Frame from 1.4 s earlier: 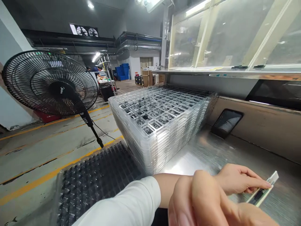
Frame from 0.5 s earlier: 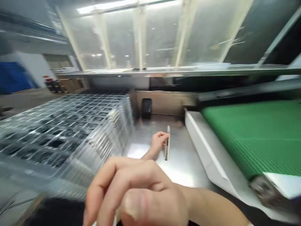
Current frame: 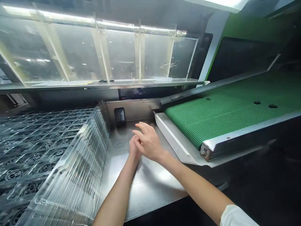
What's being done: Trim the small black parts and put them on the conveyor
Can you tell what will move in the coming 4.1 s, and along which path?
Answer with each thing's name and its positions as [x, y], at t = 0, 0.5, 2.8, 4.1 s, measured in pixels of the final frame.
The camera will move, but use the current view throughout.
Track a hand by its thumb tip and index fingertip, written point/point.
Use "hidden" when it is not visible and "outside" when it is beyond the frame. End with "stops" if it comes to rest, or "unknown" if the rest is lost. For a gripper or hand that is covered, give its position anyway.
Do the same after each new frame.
white craft knife: [148, 141] [150, 136] [168, 109] [261, 103]
left hand: [143, 132]/[143, 138] [151, 137]/[151, 138] [149, 135]/[152, 139] [153, 137]/[150, 145]
right hand: [135, 139]/[132, 132] [160, 143]/[157, 143] [173, 110]/[173, 113] [263, 110]/[263, 109]

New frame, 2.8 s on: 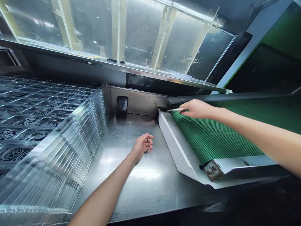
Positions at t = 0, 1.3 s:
white craft knife: [178, 110] [287, 129]
left hand: [149, 134]/[152, 138] [154, 138]/[148, 145]
right hand: [183, 113]/[181, 115] [287, 137]/[286, 136]

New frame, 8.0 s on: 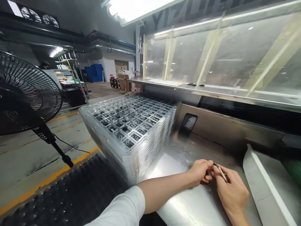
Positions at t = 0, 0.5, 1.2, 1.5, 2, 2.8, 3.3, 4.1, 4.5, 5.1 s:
white craft knife: [222, 173] [221, 173] [225, 177] [229, 176] [227, 174] [227, 171] [220, 170] [216, 171] stops
small black plastic part: [208, 171] [210, 170] [212, 168] [215, 168] [209, 165] [211, 165] [207, 157] stops
left hand: [215, 160]/[213, 169] [216, 164]/[212, 166] [216, 163]/[209, 165] [218, 166]/[216, 166] [211, 164]/[216, 162] [214, 164]/[215, 165] [210, 157]/[210, 157] stops
right hand: [217, 168]/[215, 166] [214, 166]/[209, 164] [216, 167]/[213, 166] [216, 166]/[215, 169] [212, 165]/[213, 165] [213, 166]/[211, 170] [220, 167]/[214, 171] [215, 165]/[213, 175] stops

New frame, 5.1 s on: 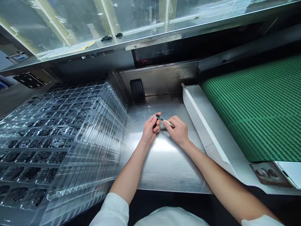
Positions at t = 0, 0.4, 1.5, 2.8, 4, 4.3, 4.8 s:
white craft knife: [168, 122] [172, 120] [169, 123] [161, 126] [172, 121] [172, 119] [169, 120]
small black plastic part: [158, 116] [158, 117] [163, 120] [156, 121] [159, 129] [160, 129] [155, 126]
small black plastic part: [154, 126] [155, 126] hidden hidden [164, 122] [164, 121] [157, 117]
left hand: [158, 117]/[160, 113] [158, 118]/[161, 114] [163, 120]/[164, 120] [157, 121]/[156, 120] [165, 120]/[164, 120] [165, 121]/[165, 119] [158, 116]/[158, 116]
right hand: [164, 120]/[167, 125] [167, 118]/[167, 121] [164, 121]/[164, 124] [159, 126]/[157, 124] [166, 121]/[165, 119] [167, 120]/[165, 118] [166, 119]/[166, 124]

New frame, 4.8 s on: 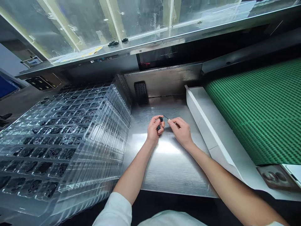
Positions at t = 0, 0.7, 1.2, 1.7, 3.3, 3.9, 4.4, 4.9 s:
white craft knife: [172, 122] [170, 125] [171, 124] [171, 124] [173, 121] hidden hidden [166, 125]
left hand: [162, 118]/[162, 117] [160, 117]/[160, 117] [161, 118]/[162, 117] [161, 118]/[162, 116] [173, 124]/[173, 135] outside [12, 138]/[16, 143] outside
right hand: [169, 121]/[169, 125] [166, 123]/[167, 126] [167, 122]/[168, 125] [167, 122]/[168, 125] [169, 128]/[169, 125] unknown

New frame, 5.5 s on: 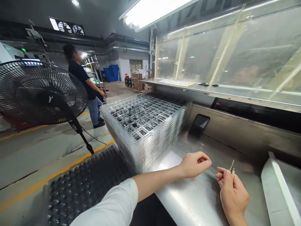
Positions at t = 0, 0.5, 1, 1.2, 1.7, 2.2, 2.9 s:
white craft knife: [233, 171] [227, 166] [215, 175] [214, 176] [212, 179] [210, 178] [216, 176]
left hand: [214, 165]/[214, 165] [222, 162]/[220, 163] [221, 166]/[217, 167] [220, 165]/[217, 166] [216, 161]/[211, 161] [209, 153]/[205, 152] [215, 156]/[210, 158]
right hand: [226, 170]/[219, 170] [221, 165]/[221, 163] [214, 166]/[210, 173] [213, 167]/[208, 174] [212, 166]/[204, 169] [209, 167]/[203, 169] [216, 167]/[208, 167]

